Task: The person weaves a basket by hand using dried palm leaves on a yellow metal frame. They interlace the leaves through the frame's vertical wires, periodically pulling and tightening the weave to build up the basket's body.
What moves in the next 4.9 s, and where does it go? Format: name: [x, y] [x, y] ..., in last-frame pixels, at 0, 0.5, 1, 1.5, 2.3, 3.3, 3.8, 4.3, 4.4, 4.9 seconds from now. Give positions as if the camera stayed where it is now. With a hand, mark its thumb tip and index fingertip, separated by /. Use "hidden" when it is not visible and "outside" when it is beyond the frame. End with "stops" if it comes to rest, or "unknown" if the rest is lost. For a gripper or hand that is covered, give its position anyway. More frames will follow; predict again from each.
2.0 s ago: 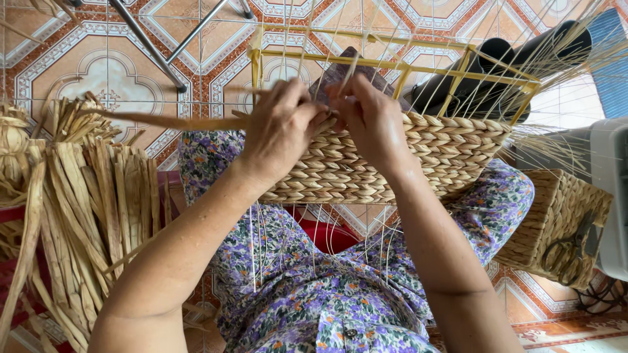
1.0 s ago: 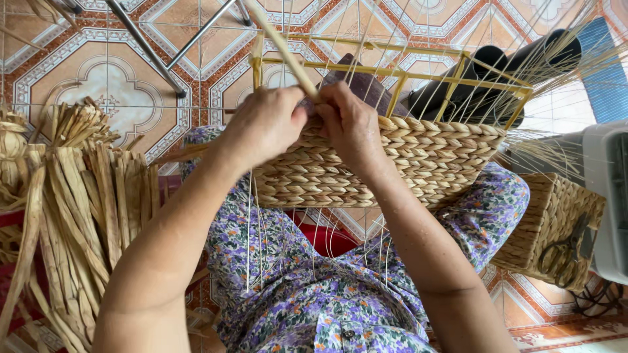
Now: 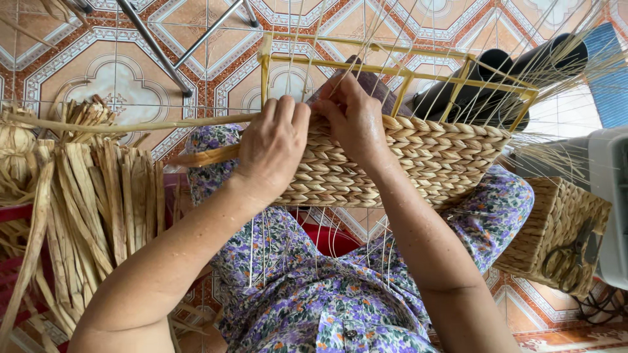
narrow pale dried leaf strip: [142, 126] [144, 120] [122, 126] [130, 99] [129, 245] [114, 51] [251, 38] [181, 53] [157, 79] [164, 131]
wide tan dried leaf strip: [206, 157] [212, 161] [194, 124] [230, 34] [162, 130] [119, 162] [148, 159] [138, 204] [132, 211] [147, 197]
left hand: [293, 124]/[297, 107] [304, 121]/[306, 112] [288, 121]/[294, 102] [301, 110]/[294, 108] [305, 116]/[263, 48] [274, 111]/[264, 97] [299, 113]/[290, 105] [296, 126]/[292, 112] [272, 116]/[263, 90] [262, 136]/[252, 108]
right hand: [323, 102]/[330, 97] [322, 96]/[328, 92] [316, 119]/[312, 95] [313, 102]/[317, 90] [299, 111]/[298, 108] [289, 119]/[288, 105] [299, 103]/[302, 96] [293, 105]/[295, 93] [288, 107]/[282, 100] [292, 103]/[296, 87]

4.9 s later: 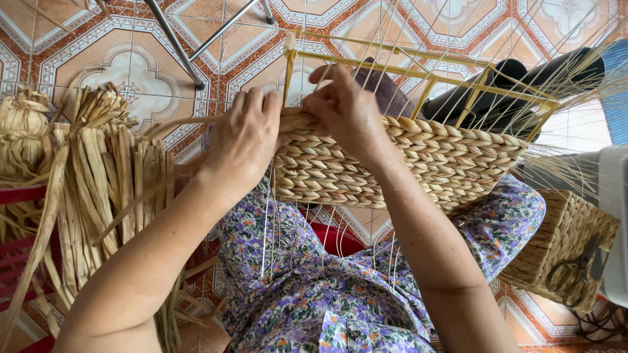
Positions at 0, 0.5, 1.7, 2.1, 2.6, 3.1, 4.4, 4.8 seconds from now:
narrow pale dried leaf strip: [182, 122] [140, 96] [287, 128] [279, 145] [269, 155] [269, 160] [272, 146] [192, 158]
wide tan dried leaf strip: [162, 186] [164, 107] [252, 50] [260, 26] [273, 15] [302, 65] [200, 79] [178, 75]
left hand: [279, 132]/[271, 104] [287, 101]/[284, 96] [275, 95]/[274, 100] [281, 100]/[269, 90] [280, 77]/[296, 71] [243, 74]/[258, 74] [277, 200]/[292, 187] [276, 145]/[261, 118]
right hand: [312, 102]/[316, 86] [290, 119]/[292, 109] [307, 96]/[307, 83] [306, 91]/[313, 78] [298, 108]/[300, 95] [399, 127]/[385, 117] [272, 111]/[296, 86] [262, 92]/[260, 81]

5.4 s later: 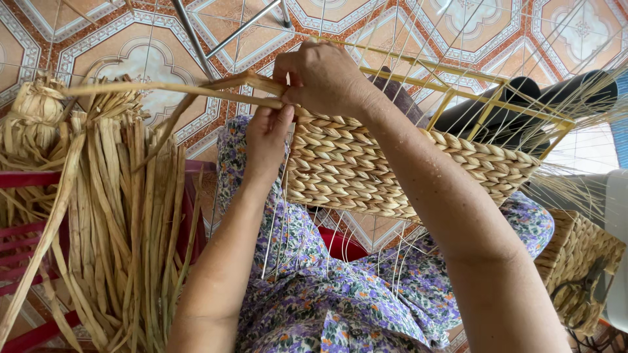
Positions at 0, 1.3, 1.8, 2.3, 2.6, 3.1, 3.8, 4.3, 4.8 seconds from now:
narrow pale dried leaf strip: [182, 89] [314, 74] [306, 59] [324, 86] [329, 100] [374, 178] [394, 166] [397, 160] [394, 156]
wide tan dried leaf strip: [226, 82] [244, 74] [245, 88] [271, 129] [254, 125] [244, 106] [445, 117] [435, 76] [431, 74]
left hand: [289, 109]/[292, 107] [303, 107]/[315, 99] [302, 106]/[310, 103] [293, 115]/[291, 86] [298, 120]/[310, 94] [321, 112]/[328, 94] [322, 108]/[322, 104] [322, 103]/[324, 95] [323, 98]/[324, 89]
right hand: [288, 94]/[286, 81] [337, 94]/[341, 73] [320, 99]/[333, 83] [342, 137]/[347, 123] [344, 155]/[344, 131] [387, 149]/[386, 132] [500, 110]/[468, 104] [419, 124]/[399, 89] [401, 81]/[393, 83]

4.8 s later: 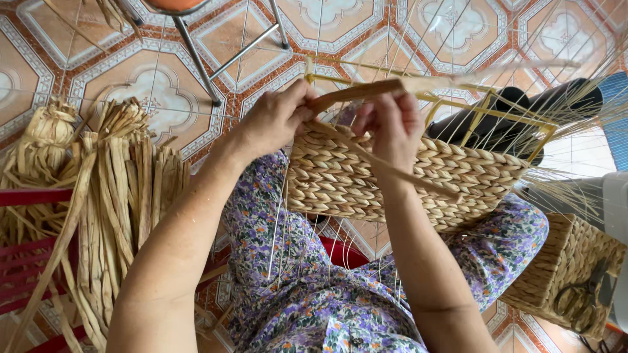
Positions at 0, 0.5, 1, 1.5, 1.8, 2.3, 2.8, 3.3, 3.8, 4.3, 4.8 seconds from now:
narrow pale dried leaf strip: [383, 164] [385, 160] [352, 130] [362, 185] [334, 194] [345, 212] [345, 202] [339, 106] [337, 114] [374, 141] [396, 137]
wide tan dried leaf strip: [412, 85] [410, 117] [424, 119] [397, 149] [426, 176] [419, 182] [369, 139] [449, 166] [445, 165] [378, 166] [380, 184]
left hand: [313, 110]/[313, 101] [315, 108]/[316, 104] [318, 105]/[320, 106] [322, 109]/[332, 111] [324, 130]/[328, 117] [318, 116]/[319, 121] [321, 108]/[315, 103] [323, 119]/[326, 114] [317, 115]/[318, 108] [324, 119]/[332, 122] [336, 121]/[330, 109]
right hand: [384, 92]/[377, 95] [428, 117]/[409, 124] [409, 148]/[382, 151] [366, 144]/[376, 137] [353, 139]/[363, 132] [331, 128]/[338, 129] [374, 179]/[376, 154] [345, 125]/[344, 103] [337, 112]/[340, 109] [383, 142]/[393, 139] [358, 183]/[367, 176]

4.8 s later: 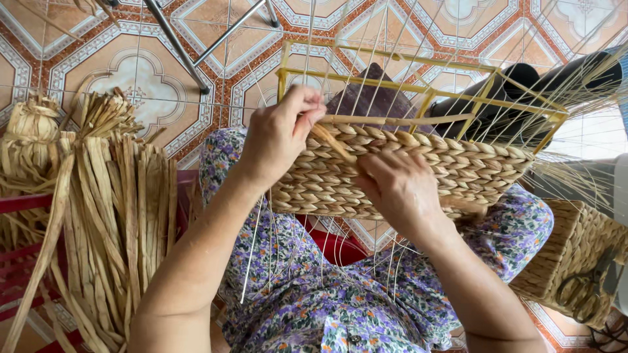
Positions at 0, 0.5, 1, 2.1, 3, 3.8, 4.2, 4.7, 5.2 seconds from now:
narrow pale dried leaf strip: [392, 121] [342, 128] [351, 157] [372, 163] [341, 101] [389, 134] [392, 133] [369, 147] [380, 171]
wide tan dried leaf strip: [378, 172] [411, 88] [398, 114] [420, 147] [438, 183] [413, 177] [469, 134] [432, 98] [421, 145]
left hand: [327, 107]/[320, 94] [327, 114]/[324, 107] [326, 109]/[328, 111] [310, 91]/[307, 90] [332, 120]/[331, 115] [338, 105]/[335, 97] [369, 121]/[360, 116] [350, 122]/[353, 110] [367, 120]/[364, 120]
right hand: [354, 172]/[363, 164] [355, 122]/[357, 117] [412, 117]/[390, 115] [440, 157]/[453, 143] [352, 128]/[352, 122] [403, 160]/[413, 143] [406, 158]/[402, 150] [391, 111]/[389, 106] [428, 141]/[428, 121]

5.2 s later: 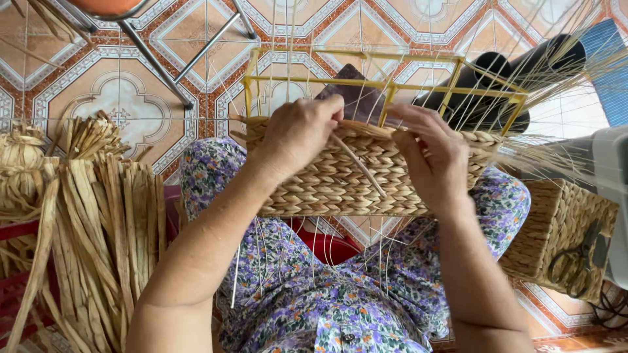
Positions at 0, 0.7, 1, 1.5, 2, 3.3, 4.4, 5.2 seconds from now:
woven basket on yellow metal frame: [371, 145] [375, 140] [371, 144] [372, 140] [374, 141] [355, 138] [361, 140] [363, 143]
narrow pale dried leaf strip: [359, 165] [355, 150] [382, 113] [355, 118] [376, 124] [376, 122] [376, 122] [360, 124]
wide tan dried leaf strip: [397, 134] [440, 141] [459, 163] [360, 140] [393, 193] [383, 189] [388, 192] [391, 196]
long brown dried leaf strip: hidden hidden hidden hidden hidden [81, 200] [516, 279] [467, 167]
left hand: [340, 116]/[337, 116] [331, 111]/[336, 88] [350, 119]/[347, 109] [350, 105]/[349, 103] [350, 108]/[354, 107] [96, 227]/[88, 228] [341, 120]/[338, 104] [339, 125]/[336, 122]
right hand: [397, 130]/[395, 110] [376, 172]/[359, 167] [387, 124]/[373, 119] [359, 121]/[356, 113] [392, 128]/[401, 123] [446, 145]/[442, 148] [587, 167]/[583, 146] [372, 131]/[375, 119]

